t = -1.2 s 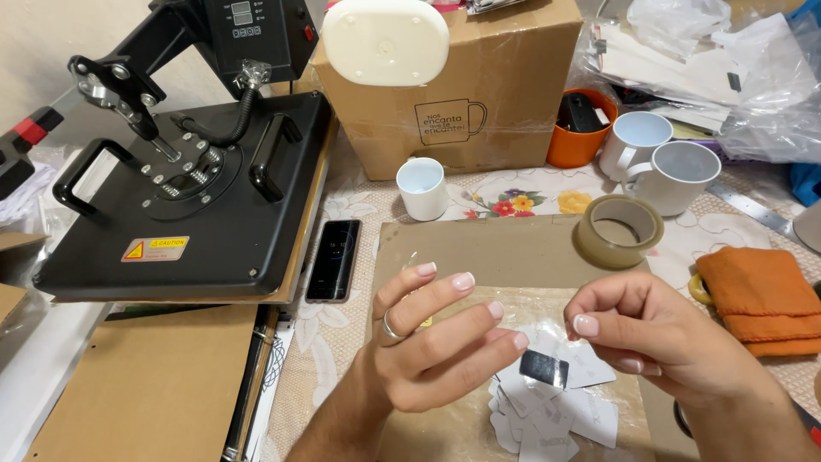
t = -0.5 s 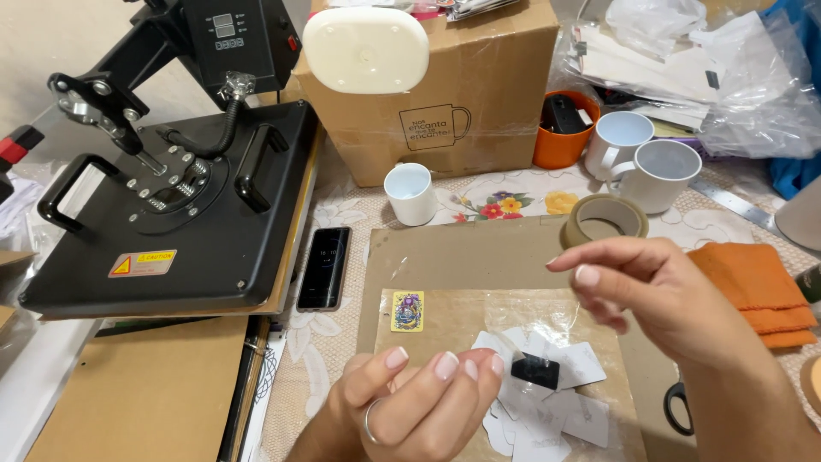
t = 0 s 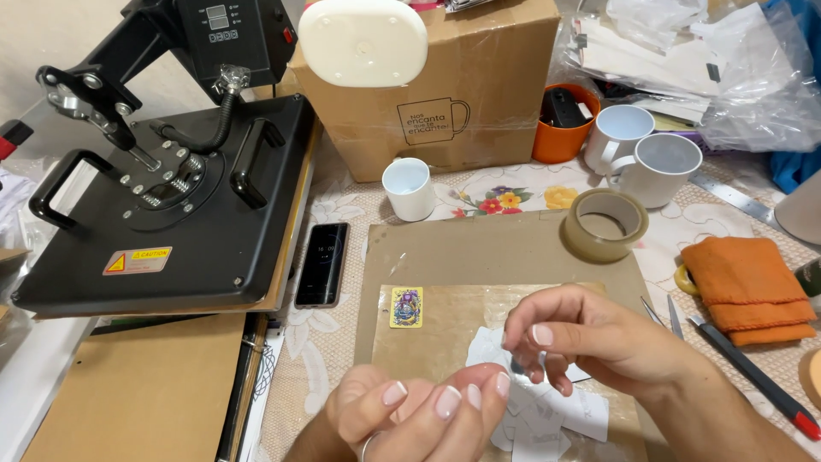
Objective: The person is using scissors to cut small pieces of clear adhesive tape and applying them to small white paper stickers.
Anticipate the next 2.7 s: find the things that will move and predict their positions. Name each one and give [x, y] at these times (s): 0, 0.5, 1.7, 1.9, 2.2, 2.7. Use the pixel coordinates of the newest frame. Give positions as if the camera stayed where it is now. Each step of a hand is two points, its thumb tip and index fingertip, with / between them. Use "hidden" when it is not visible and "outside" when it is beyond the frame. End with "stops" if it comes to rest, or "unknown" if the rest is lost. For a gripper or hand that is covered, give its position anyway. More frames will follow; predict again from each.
piece of clear adhesive tape: [517, 364] [533, 362] [523, 345] [521, 341] [520, 339] [523, 331]
left hand: [493, 373]/[503, 385] [496, 372]/[505, 382] [496, 323]/[493, 279] [494, 320]/[493, 286] [492, 318]/[501, 296] [491, 317]/[493, 313]
right hand: [530, 337]/[513, 350] [546, 335]/[546, 341] [550, 350]/[558, 327] [550, 343]/[557, 325] [554, 329]/[553, 323] [555, 307]/[564, 321]

